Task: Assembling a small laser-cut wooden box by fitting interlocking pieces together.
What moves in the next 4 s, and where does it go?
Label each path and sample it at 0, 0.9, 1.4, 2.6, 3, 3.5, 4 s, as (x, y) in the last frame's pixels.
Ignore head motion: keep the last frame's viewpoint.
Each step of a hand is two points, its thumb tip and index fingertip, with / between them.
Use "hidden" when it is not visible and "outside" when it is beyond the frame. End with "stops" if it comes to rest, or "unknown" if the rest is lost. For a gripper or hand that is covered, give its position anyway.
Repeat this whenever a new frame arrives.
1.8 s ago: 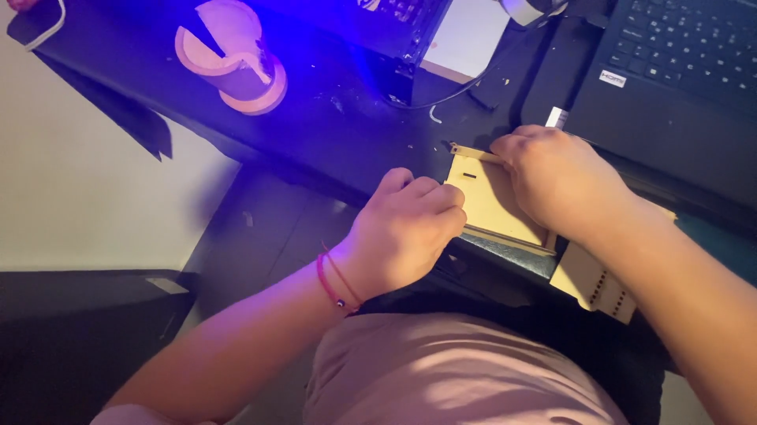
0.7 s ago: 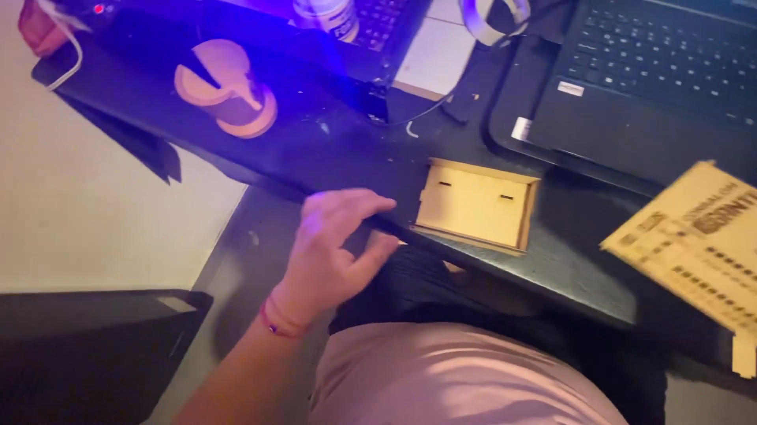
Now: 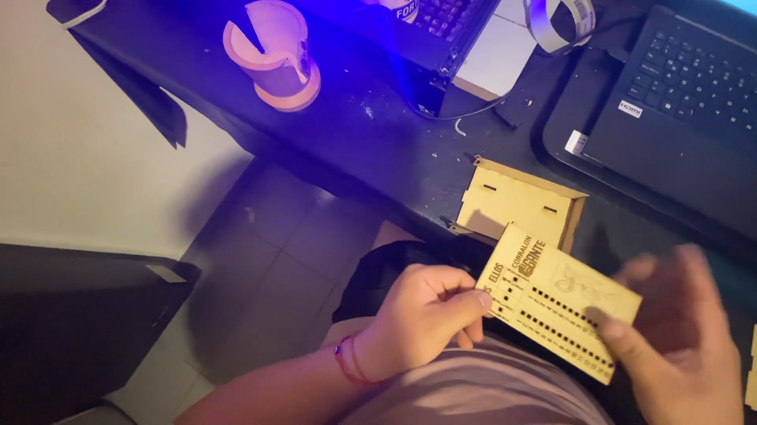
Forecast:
engraved wooden lid with rows of holes: (558, 302) (530, 217) (524, 212) (520, 211) (520, 211) (519, 212) (519, 185)
long wooden side piece with hinge loop: (473, 234) (507, 249) (504, 246) (499, 246) (499, 247) (497, 246) (514, 249)
left hand: (489, 297)/(481, 325) (444, 236)/(443, 212) (450, 235)/(454, 221) (444, 221)/(443, 240) (440, 219)/(439, 240) (437, 219)/(429, 242) (440, 214)/(454, 183)
right hand: (602, 335)/(658, 255) (568, 279)/(561, 197) (559, 270)/(555, 190) (553, 271)/(553, 192) (551, 270)/(551, 192) (553, 272)/(548, 187) (519, 231)/(560, 112)

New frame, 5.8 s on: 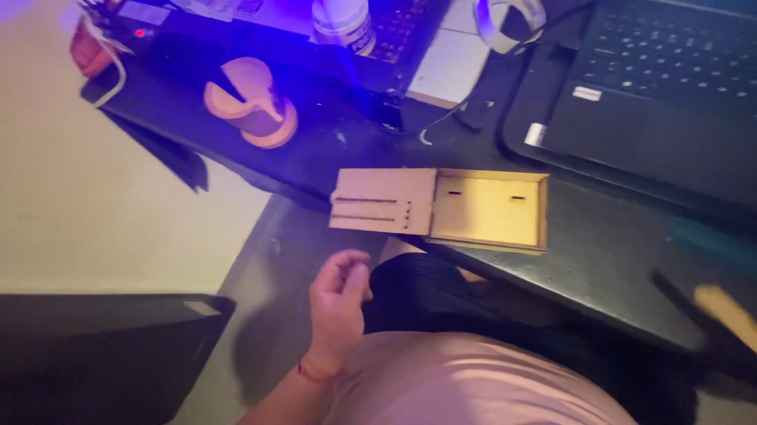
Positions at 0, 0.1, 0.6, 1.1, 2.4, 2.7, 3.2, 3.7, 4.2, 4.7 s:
engraved wooden lid with rows of holes: (382, 201) (382, 201) (382, 201) (382, 201) (382, 201) (382, 201) (382, 201) (382, 201) (385, 169) (486, 190)
wooden base panel with two slots: (487, 210) (487, 210) (487, 210) (487, 210) (487, 210) (487, 210) (487, 210) (487, 210) (462, 209) (461, 239)
short notched wooden side piece: (727, 314) (679, 312) (530, 286) (546, 323) (514, 337) (481, 358) (365, 308) (345, 271) (343, 265) (350, 226)
long wooden side piece with hinge loop: (485, 246) (485, 246) (485, 246) (485, 246) (485, 246) (485, 246) (485, 246) (449, 241) (459, 239) (515, 265)
left hand: (358, 268)/(363, 259) (403, 294)/(411, 288) (520, 282)/(513, 309) (533, 328)/(533, 276) (487, 298)/(494, 278) (467, 341)/(479, 322) (381, 311)/(392, 308) (358, 275)/(367, 242) (379, 249)/(380, 214) (371, 218)/(376, 176)
right hand: (718, 344)/(739, 330) (693, 335)/(712, 329) (559, 322)/(568, 314) (545, 338)/(528, 312) (539, 358)/(534, 342) (503, 363)/(498, 343) (467, 333)/(466, 296) (454, 263)/(451, 233) (459, 255)/(452, 216) (506, 241)/(500, 191)

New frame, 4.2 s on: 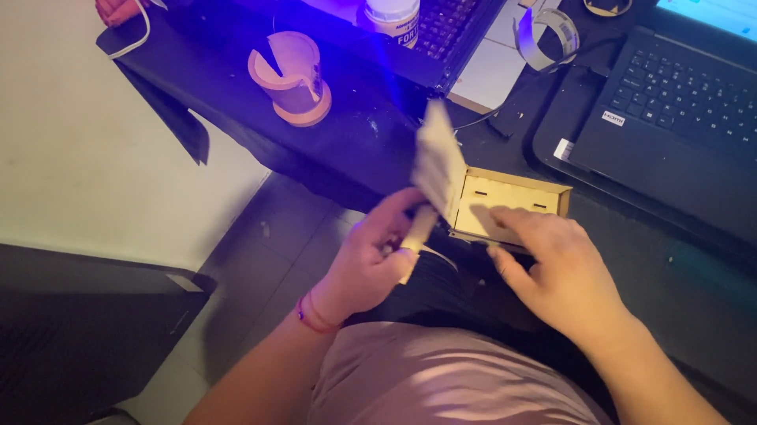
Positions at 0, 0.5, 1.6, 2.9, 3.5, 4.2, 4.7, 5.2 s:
engraved wooden lid with rows of holes: (439, 162) (524, 197) (519, 191) (486, 156) (518, 171) (534, 175) (523, 170) (470, 136)
wooden base panel with two slots: (506, 210) (504, 238) (504, 238) (552, 239) (599, 264) stops
short notched wooden side piece: (415, 242) (420, 207) hidden hidden (503, 196) (503, 196) (503, 196) (498, 205)
short notched wooden side piece: (564, 202) hidden hidden (594, 283) (664, 264) stops
long wooden side piece with hinge loop: (518, 181) hidden hidden (570, 204) (588, 217) (560, 191) (610, 226) (610, 226)
long wooden side piece with hinge loop: (485, 241) (534, 274) (534, 274) (534, 274) (534, 274) (534, 274) (534, 274) (528, 266)
left hand: (426, 236)/(430, 203) (420, 206)/(427, 167) (445, 244)/(462, 191) (492, 182)/(479, 195) (519, 211)/(521, 208) (527, 216)/(498, 233) (530, 207)/(499, 221) (478, 156)/(469, 167)
right hand: (497, 254)/(494, 216) (544, 246)/(544, 198) (563, 225)/(567, 171) (591, 228)/(589, 215) (660, 268)/(649, 249) (568, 219)/(579, 214) (588, 249)/(565, 238) (568, 270)/(558, 254)

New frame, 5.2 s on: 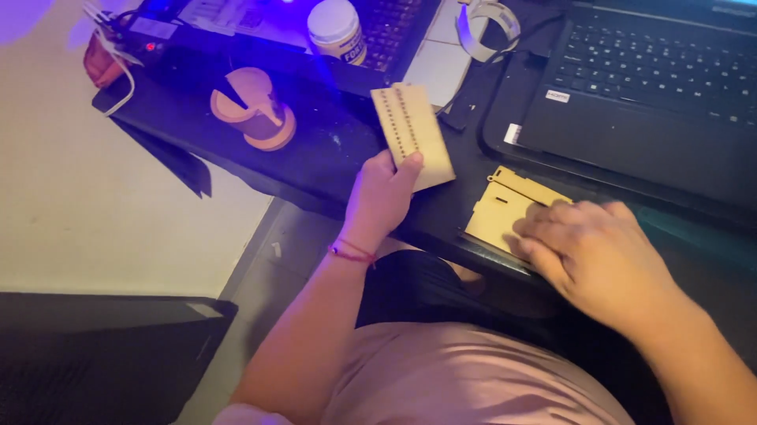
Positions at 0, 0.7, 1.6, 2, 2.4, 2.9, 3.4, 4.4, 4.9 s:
wooden base panel with two slots: (509, 220) (509, 220) (509, 220) (509, 220) (509, 220) (509, 220) hidden hidden (572, 229)
short notched wooden side piece: (414, 198) (416, 210) (490, 236) (487, 240) (483, 250) (486, 269) (593, 254) outside (545, 260)
long wooden side piece with hinge loop: (497, 251) (529, 273) (539, 276) (529, 270) (530, 271) (531, 272) (626, 248) outside (556, 266)
left hand: (417, 154)/(420, 164) (413, 246)/(422, 217) (471, 246)/(502, 253) (497, 253)/(494, 259) (489, 263)/(492, 264) (495, 263)/(491, 273) (591, 236)/(606, 243) outside (540, 251)/(536, 249)
right hand: (520, 250)/(514, 235) (560, 287)/(555, 279) (554, 285)/(558, 276) (531, 275)/(534, 266) (531, 273)/(536, 268) (534, 275)/(539, 271) (648, 260)/(633, 242) outside (565, 282)/(580, 261)

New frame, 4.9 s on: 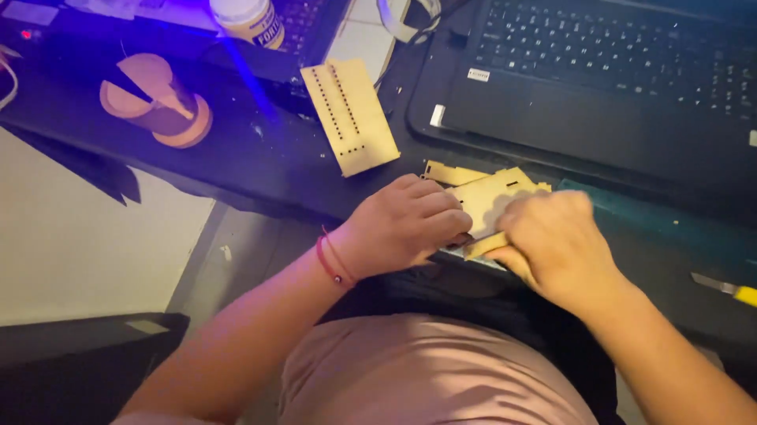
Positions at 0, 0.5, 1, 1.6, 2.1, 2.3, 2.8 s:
short notched wooden side piece: (459, 242) (461, 236) (528, 264) (556, 366) (558, 386) (559, 386) (581, 414)
long wooden side piece with hinge loop: (491, 244) (529, 256) (611, 239) (598, 366) (589, 383) (582, 381) (608, 403)
left hand: (466, 232)/(462, 230) (470, 220)/(469, 232) (525, 261)/(502, 284) (555, 361)/(545, 368) (549, 373)/(553, 382) (551, 376)/(563, 379) (573, 399)/(551, 396)
right hand: (492, 261)/(508, 238) (527, 266)/(512, 248) (554, 259)/(564, 264) (611, 368)/(581, 371) (605, 382)/(604, 394) (598, 376)/(611, 398) (629, 398)/(611, 396)

